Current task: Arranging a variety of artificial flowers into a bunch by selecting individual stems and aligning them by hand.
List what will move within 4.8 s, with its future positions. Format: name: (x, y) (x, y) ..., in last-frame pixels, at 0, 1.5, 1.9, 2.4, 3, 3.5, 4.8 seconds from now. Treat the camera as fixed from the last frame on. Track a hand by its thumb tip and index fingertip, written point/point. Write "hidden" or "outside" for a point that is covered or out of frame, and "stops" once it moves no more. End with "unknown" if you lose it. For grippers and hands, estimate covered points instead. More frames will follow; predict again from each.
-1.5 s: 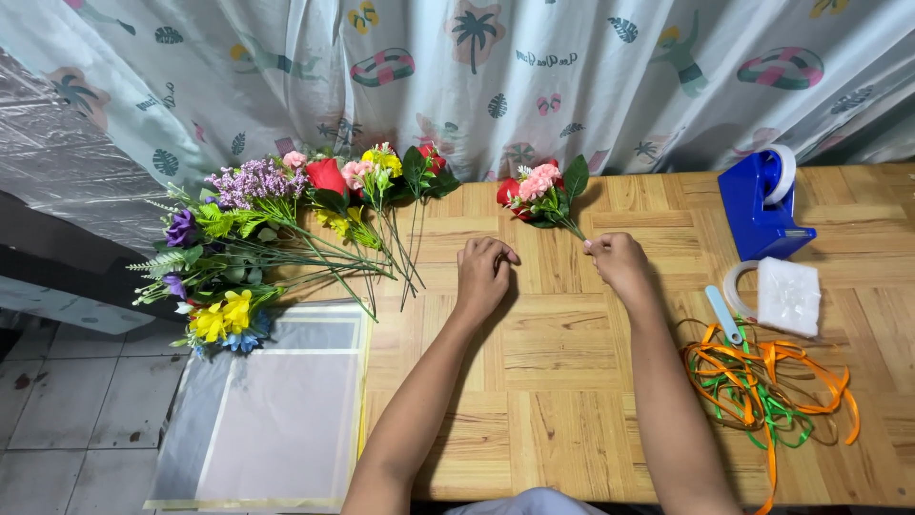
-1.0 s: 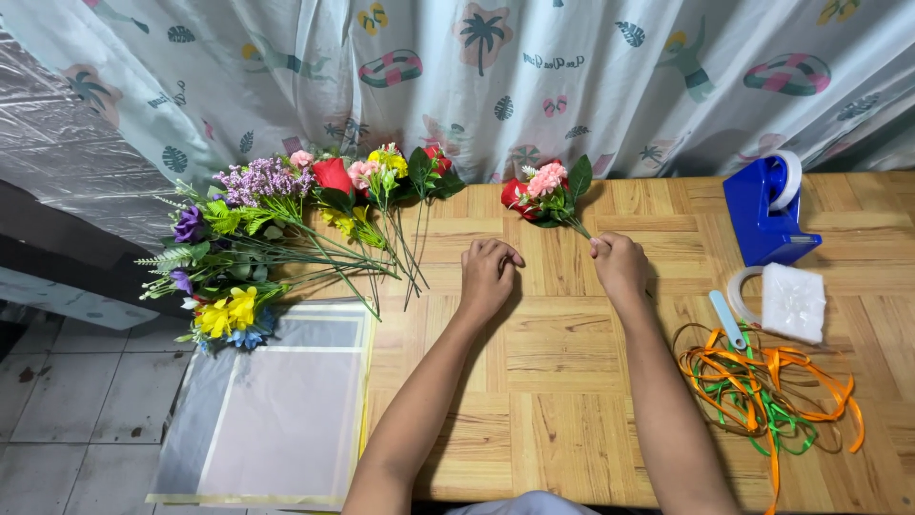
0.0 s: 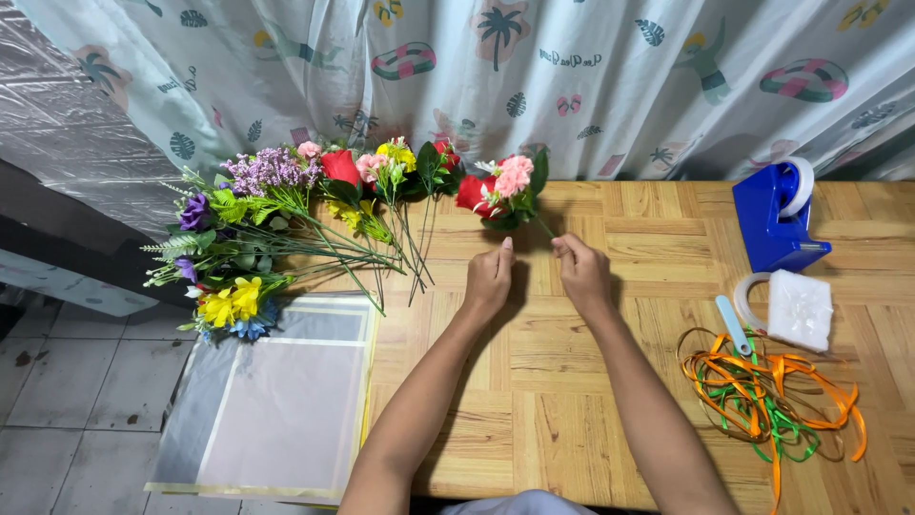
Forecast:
small red rose and pink carnation bouquet: (510, 196) (451, 219) (469, 217) (602, 199) (607, 207) stops
left hand: (508, 242)/(512, 271) (517, 248)/(512, 253) (536, 262)/(531, 251) (535, 265)/(537, 263) stops
right hand: (558, 243)/(552, 253) (519, 260)/(522, 267) (542, 252)/(544, 252) (626, 272)/(625, 272) (542, 248)/(542, 251) (406, 240)/(436, 243) (398, 240)/(407, 225)

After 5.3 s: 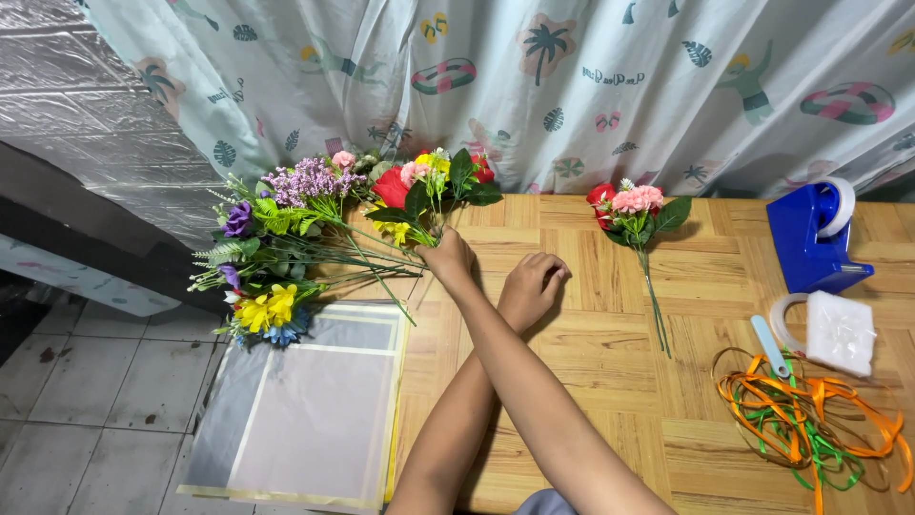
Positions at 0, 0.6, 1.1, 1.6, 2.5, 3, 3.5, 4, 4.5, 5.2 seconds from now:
red rose stem with leaves: (473, 177) (458, 153) (442, 161) (407, 154) (349, 187) (372, 179) (433, 180) (444, 190) (454, 193) (462, 208)
red, pink and yellow flower bunch: (410, 192) (399, 189) (386, 202) (365, 208) (353, 234) (357, 232) (369, 231) stops
right hand: (418, 250)/(430, 237) (424, 242)/(432, 240) (413, 250)/(428, 239) (409, 252)/(419, 230) (416, 272)/(402, 238) (382, 266)/(413, 236) (432, 220)/(432, 224) (432, 238)/(434, 243) (433, 257)/(439, 257) (440, 257)/(441, 268)

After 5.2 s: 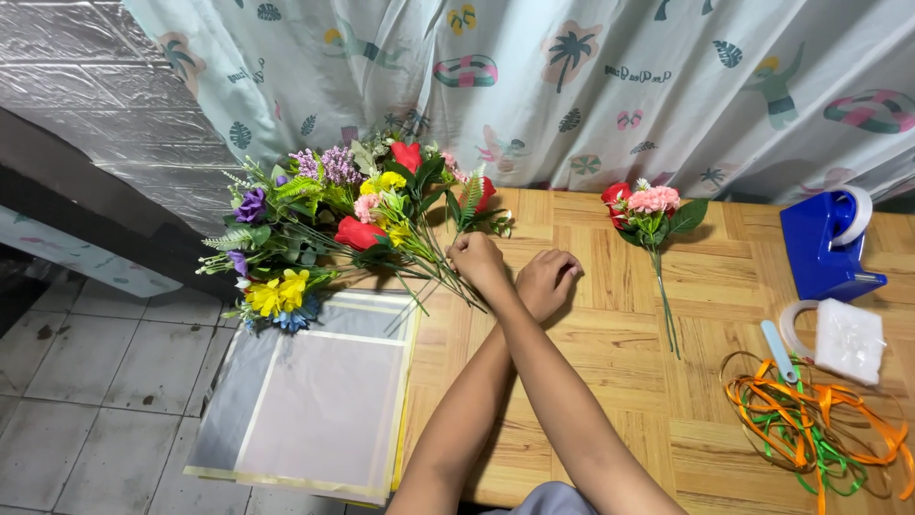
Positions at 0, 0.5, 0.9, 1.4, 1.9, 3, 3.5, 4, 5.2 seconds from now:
red rose stem with leaves: (473, 200) (507, 162) (454, 153) (447, 146) (415, 174) (422, 188) (423, 174) (435, 147) (403, 182)
red, pink and yellow flower bunch: (379, 220) (379, 220) (379, 220) (379, 220) (379, 220) (386, 212) (392, 192) (394, 158) (364, 192)
purple, yellow and blue flower bunch: (287, 240) (287, 240) (287, 240) (287, 240) (287, 240) (287, 240) (287, 240) (287, 240) (282, 217)
left hand: (575, 271)/(577, 271) (581, 268)/(581, 268) (576, 266)/(576, 265) (579, 272)/(579, 269) (577, 269)/(578, 269) (583, 296)/(589, 288) (468, 328)/(490, 318) (374, 259)/(360, 264) (397, 247)/(391, 249)
right hand: (449, 249)/(449, 260) (494, 222)/(485, 230) (449, 206)/(446, 205) (450, 201)/(448, 200) (452, 228)/(445, 215) (435, 263)/(450, 232) (450, 238)/(449, 228) (439, 218)/(442, 207) (402, 251)/(412, 252)

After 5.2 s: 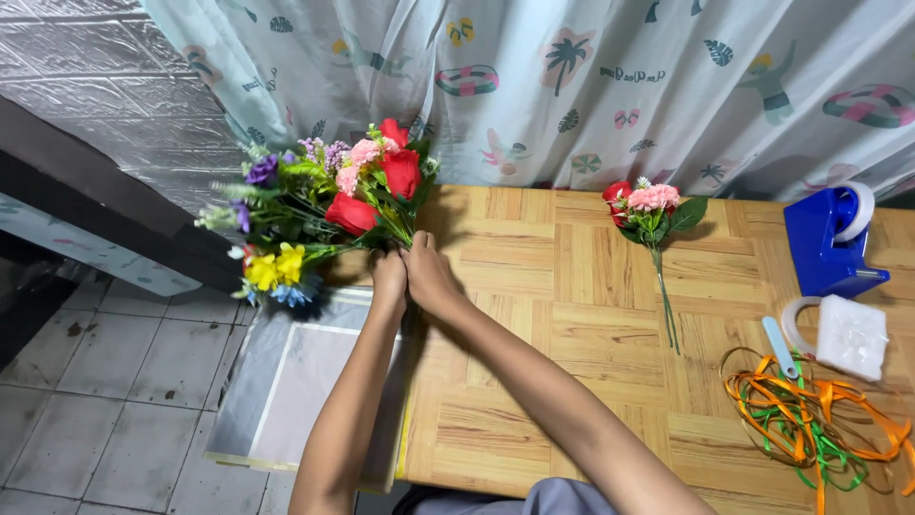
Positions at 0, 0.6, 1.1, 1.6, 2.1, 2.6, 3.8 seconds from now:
red rose stem with leaves: (403, 183) (434, 192) (446, 189) (475, 200) (492, 179) (446, 149) (243, 125)
red, pink and yellow flower bunch: (365, 193) (395, 187) (410, 188) (415, 196) stops
purple, yellow and blue flower bunch: (286, 217) (316, 201) (314, 213) (321, 212) stops
left hand: (399, 246)/(394, 249) (406, 241)/(407, 249) (396, 258)/(397, 269) (378, 278)/(377, 281) (389, 298)/(391, 293) (390, 273)/(403, 264) (302, 163)/(307, 167)
right hand: (403, 250)/(413, 251) (402, 258)/(431, 242) (413, 253)/(442, 242) (430, 248)/(444, 261) (467, 241)/(468, 249) (455, 212)/(444, 235) (483, 241)/(470, 238)

